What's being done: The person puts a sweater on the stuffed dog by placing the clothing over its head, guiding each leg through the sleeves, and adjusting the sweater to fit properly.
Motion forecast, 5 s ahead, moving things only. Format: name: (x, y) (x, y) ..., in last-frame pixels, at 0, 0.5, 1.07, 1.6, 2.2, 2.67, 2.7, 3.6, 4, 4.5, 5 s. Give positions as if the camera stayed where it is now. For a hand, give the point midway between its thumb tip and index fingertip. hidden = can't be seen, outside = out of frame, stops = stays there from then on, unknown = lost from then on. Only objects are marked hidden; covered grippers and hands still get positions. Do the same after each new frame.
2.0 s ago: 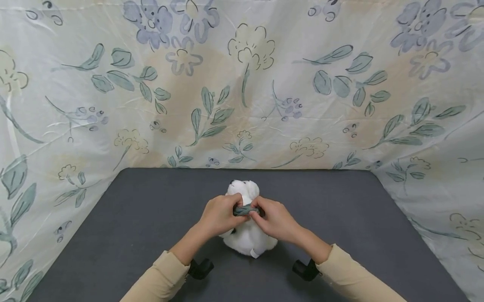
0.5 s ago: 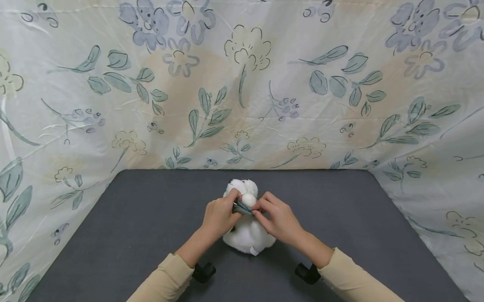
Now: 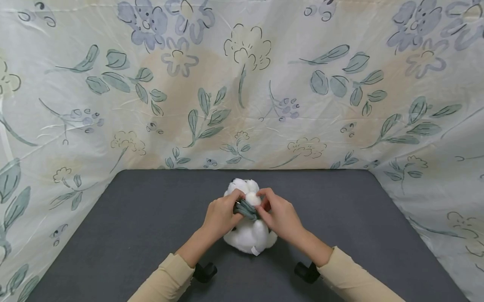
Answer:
left hand: (245, 206) (251, 208) (255, 208) (259, 209) (256, 207) (258, 209) (258, 209) (255, 209) (255, 208) (240, 210) (231, 215)

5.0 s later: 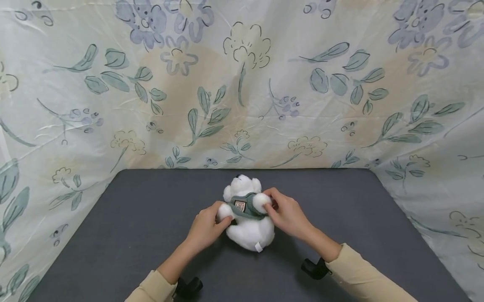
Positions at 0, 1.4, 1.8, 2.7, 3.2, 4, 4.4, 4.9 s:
left hand: (231, 214) (259, 213) (239, 210) (241, 211) (245, 214) (245, 219) stops
right hand: (265, 202) (260, 214) (260, 218) (256, 221) (250, 217) (254, 217) (251, 217) (253, 212)

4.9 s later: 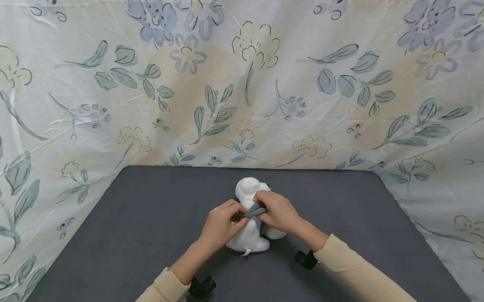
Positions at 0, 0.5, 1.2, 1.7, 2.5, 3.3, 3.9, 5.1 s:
white stuffed dog: (251, 218) (249, 217) (248, 218) (247, 218) (247, 216) (246, 216) (240, 213) (254, 207)
small green sweater: (255, 211) (253, 209) (249, 207) (249, 207) (251, 205) (251, 206) (245, 203) (252, 204)
left hand: (249, 218) (245, 206) (244, 203) (240, 201) (241, 199) (238, 199) (230, 194) (237, 201)
right hand: (257, 210) (254, 207) (254, 215) (255, 218) (243, 205) (246, 205) (260, 193) (258, 207)

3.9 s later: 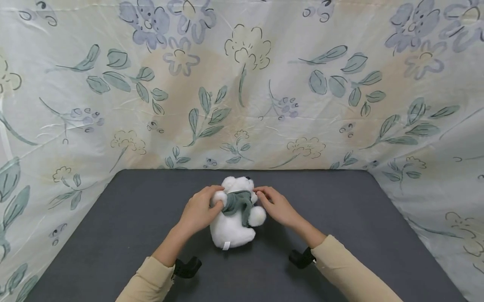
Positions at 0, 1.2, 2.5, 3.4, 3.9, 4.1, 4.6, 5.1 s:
white stuffed dog: (235, 215) (248, 209) stops
small green sweater: (240, 205) (247, 205) (249, 215) (253, 213) stops
left hand: (224, 196) (231, 203) (244, 187) (240, 188) stops
right hand: (255, 194) (253, 208) (253, 207) (273, 210) (274, 207) (270, 204) (277, 206) (272, 216)

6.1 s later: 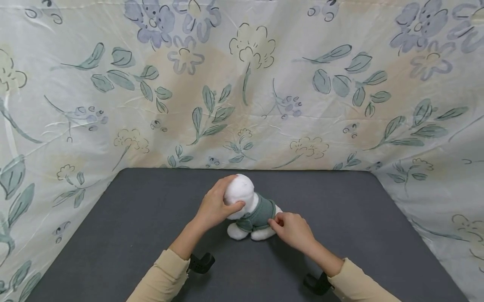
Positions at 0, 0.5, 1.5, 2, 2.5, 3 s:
white stuffed dog: (252, 210) (255, 203) (252, 206) (250, 210) (254, 206) (255, 198)
small green sweater: (258, 214) (259, 209) (254, 215) (248, 223) (253, 230) (255, 221)
left hand: (243, 190) (246, 181) (233, 182) (235, 190) (246, 200) (246, 194)
right hand: (276, 228) (268, 206) (254, 207) (259, 209) (267, 198) (267, 188)

